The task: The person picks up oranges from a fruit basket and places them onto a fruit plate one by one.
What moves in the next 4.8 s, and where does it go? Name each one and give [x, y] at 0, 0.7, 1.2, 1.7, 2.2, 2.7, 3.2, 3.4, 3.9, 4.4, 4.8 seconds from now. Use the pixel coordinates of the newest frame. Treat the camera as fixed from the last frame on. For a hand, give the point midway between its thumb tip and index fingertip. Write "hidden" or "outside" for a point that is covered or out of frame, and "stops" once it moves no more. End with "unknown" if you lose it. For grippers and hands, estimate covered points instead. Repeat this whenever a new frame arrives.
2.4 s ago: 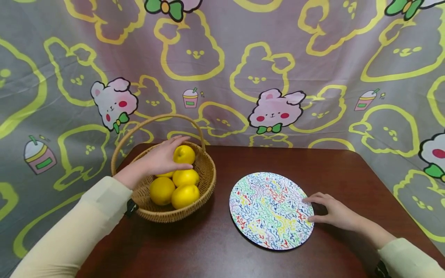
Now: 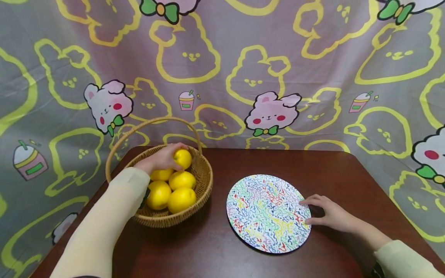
yellow citrus fruit: [181, 159] [181, 160] [182, 158] [184, 156] [185, 154] [194, 152] [208, 150] [216, 151] [243, 153] [267, 160] [270, 161]
left hand: [186, 159] [185, 159] [184, 156] [186, 155] [187, 153] [198, 151] [212, 150] [220, 151] [247, 153] [269, 159] [272, 163]

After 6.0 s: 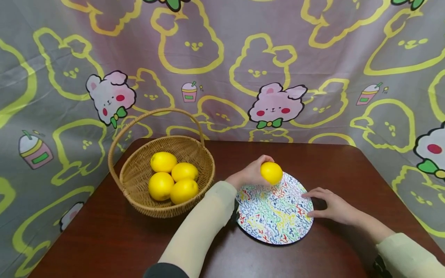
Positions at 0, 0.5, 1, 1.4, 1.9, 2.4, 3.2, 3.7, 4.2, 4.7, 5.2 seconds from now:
left hand: [273, 174] [271, 175] [269, 174] [270, 173] [272, 170] [282, 162] [266, 152] [238, 160] [210, 160] [186, 158] [174, 158]

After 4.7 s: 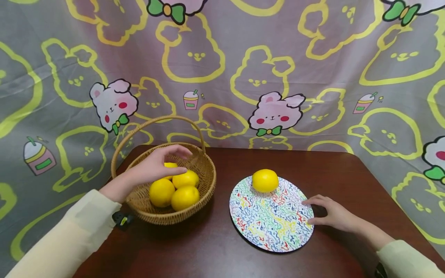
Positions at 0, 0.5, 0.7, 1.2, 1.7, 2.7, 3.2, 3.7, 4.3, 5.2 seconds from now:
yellow citrus fruit: [185, 198] [185, 198] [185, 198] [185, 198] [185, 198] [185, 203] [185, 198] [184, 197] [184, 189] [186, 175]
left hand: [188, 164] [176, 163] [177, 165] [182, 182] [187, 193] [188, 205] [187, 201] [187, 199] [187, 188] [191, 172]

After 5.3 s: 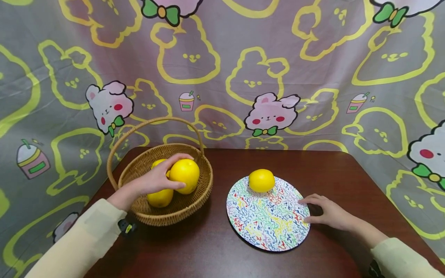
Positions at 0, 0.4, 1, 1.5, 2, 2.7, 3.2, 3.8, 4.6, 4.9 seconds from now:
yellow citrus fruit: [184, 174] [194, 171] [207, 173] [220, 174] [236, 177] [245, 182] [249, 191] [261, 200] [283, 204] [285, 201]
left hand: [189, 172] [200, 169] [212, 172] [225, 175] [243, 179] [249, 185] [252, 195] [263, 204] [285, 207] [289, 203]

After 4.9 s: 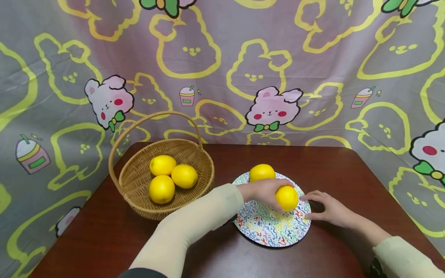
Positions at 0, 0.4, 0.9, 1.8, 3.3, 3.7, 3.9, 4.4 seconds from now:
yellow citrus fruit: [286, 198] [289, 198] [289, 197] [291, 197] [281, 182] stops
left hand: [289, 200] [292, 200] [293, 200] [293, 198] [269, 163] [246, 162] [234, 165] [213, 162]

